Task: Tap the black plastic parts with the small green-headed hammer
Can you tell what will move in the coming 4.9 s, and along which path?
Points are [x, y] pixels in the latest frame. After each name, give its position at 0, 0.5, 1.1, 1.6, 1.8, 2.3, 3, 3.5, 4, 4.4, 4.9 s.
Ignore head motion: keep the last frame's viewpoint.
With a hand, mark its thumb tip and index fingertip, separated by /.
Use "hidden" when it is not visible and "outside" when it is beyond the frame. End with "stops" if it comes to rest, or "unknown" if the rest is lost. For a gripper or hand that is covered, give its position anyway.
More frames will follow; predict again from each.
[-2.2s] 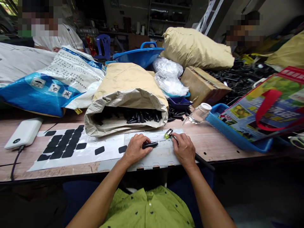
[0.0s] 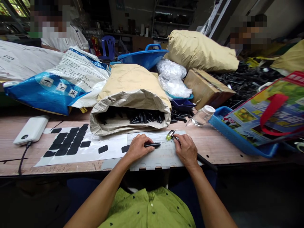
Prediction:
small green-headed hammer: [176, 139] [176, 138] [176, 139] [176, 139] [176, 140] [178, 136] [165, 145] [171, 139] [178, 137] stops
black plastic part: [152, 145] [154, 187] hidden hidden hidden hidden hidden hidden hidden hidden hidden
black plastic part: hidden hidden hidden [131, 122] [149, 139] [152, 144] [153, 145] [153, 145] [153, 143] [152, 145] hidden
left hand: [153, 147]/[153, 145] [153, 189]/[154, 185] [140, 121]/[140, 123] [134, 125]/[132, 124] [146, 141]/[145, 137] [151, 146]/[151, 144] [153, 147]/[153, 144] [151, 148]/[152, 144] [152, 145]/[152, 144] [153, 144]/[149, 151] [149, 182]/[149, 180]
right hand: [176, 139]/[174, 135] [176, 140]/[174, 135] [176, 140]/[174, 135] [176, 140]/[174, 135] [176, 140]/[174, 136] [178, 139]/[175, 134] [166, 147]/[161, 141] [171, 141]/[167, 136] [178, 139]/[177, 134] stops

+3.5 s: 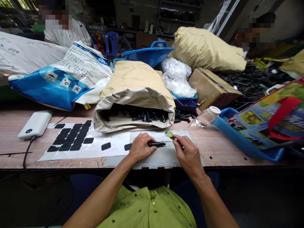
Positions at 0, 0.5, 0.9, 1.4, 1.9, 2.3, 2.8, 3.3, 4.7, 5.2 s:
small green-headed hammer: [175, 139] [182, 137] [182, 137] [182, 138] [182, 137] [182, 138] [183, 137] [185, 136] [179, 136] [179, 138]
left hand: [155, 147]/[155, 143] [156, 144]/[156, 143] [157, 143]/[153, 150] [151, 180]/[151, 179] [165, 157]/[169, 157] [147, 119]/[151, 120] [158, 145]/[159, 142] [156, 146]/[156, 142] stops
right hand: [176, 141]/[172, 135] [182, 139]/[181, 134] [182, 139]/[181, 134] [182, 139]/[181, 135] [182, 139]/[181, 134] [183, 139]/[181, 135] [183, 140]/[181, 135] [185, 139]/[182, 135] [180, 138]/[177, 134] [179, 139]/[177, 135]

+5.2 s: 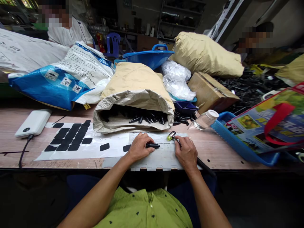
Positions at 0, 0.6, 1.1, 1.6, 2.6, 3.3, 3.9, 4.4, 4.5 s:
small green-headed hammer: [177, 140] [176, 140] [177, 139] [176, 139] [177, 140] [176, 142] [166, 145] [179, 138] [179, 138]
left hand: [152, 148]/[154, 145] [152, 189]/[153, 181] [125, 111]/[115, 110] [130, 118]/[128, 114] [154, 148]/[157, 141] [155, 147]/[155, 144] stops
right hand: [177, 141]/[175, 137] [177, 141]/[175, 137] [177, 141]/[176, 137] [177, 141]/[175, 137] [177, 142]/[176, 137] [177, 144]/[173, 139] [166, 149]/[162, 143] [180, 141]/[177, 137] [181, 140]/[179, 137]

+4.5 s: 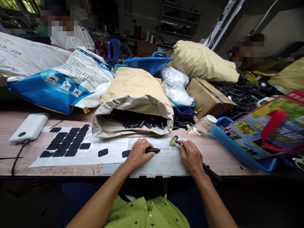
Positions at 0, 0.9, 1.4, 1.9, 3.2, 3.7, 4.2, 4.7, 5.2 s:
small green-headed hammer: [179, 144] [179, 143] [179, 144] [179, 144] [166, 150] [175, 145] stops
black plastic part: hidden hidden hidden [152, 151] [153, 150] [152, 151] [161, 204] hidden hidden
left hand: [153, 152]/[153, 150] [156, 164]/[157, 168] [136, 126]/[134, 124] [153, 152]/[153, 150] [154, 153]/[155, 150] [153, 152]/[154, 149] [161, 206]/[162, 201] [152, 158]/[151, 163] [125, 123]/[121, 124]
right hand: [181, 146]/[179, 142] [180, 146]/[178, 142] [179, 146]/[178, 142] [180, 146]/[178, 142] [167, 152]/[162, 147] [176, 146]/[174, 142] stops

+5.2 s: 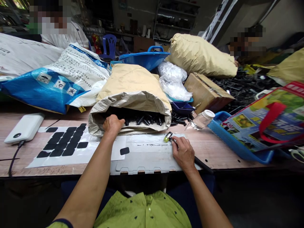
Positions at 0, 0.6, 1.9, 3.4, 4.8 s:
left hand: [122, 120]/[118, 121] [151, 149]/[152, 146] [152, 150]/[152, 146] [148, 191]/[149, 183] [151, 149]/[153, 144]

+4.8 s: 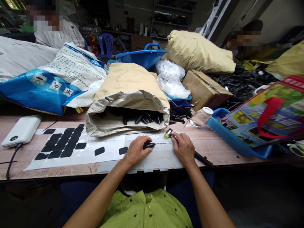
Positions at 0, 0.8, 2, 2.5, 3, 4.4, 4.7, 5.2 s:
left hand: [150, 148]/[152, 143] [153, 148]/[154, 145] [153, 149]/[154, 145] [152, 148]/[153, 145] [155, 150]/[155, 147] [132, 122]/[132, 120] [128, 123]/[123, 122] [151, 146]/[152, 143]
right hand: [174, 138]/[173, 134] [176, 138]/[173, 133] [172, 144]/[168, 138] [178, 138]/[176, 134] stops

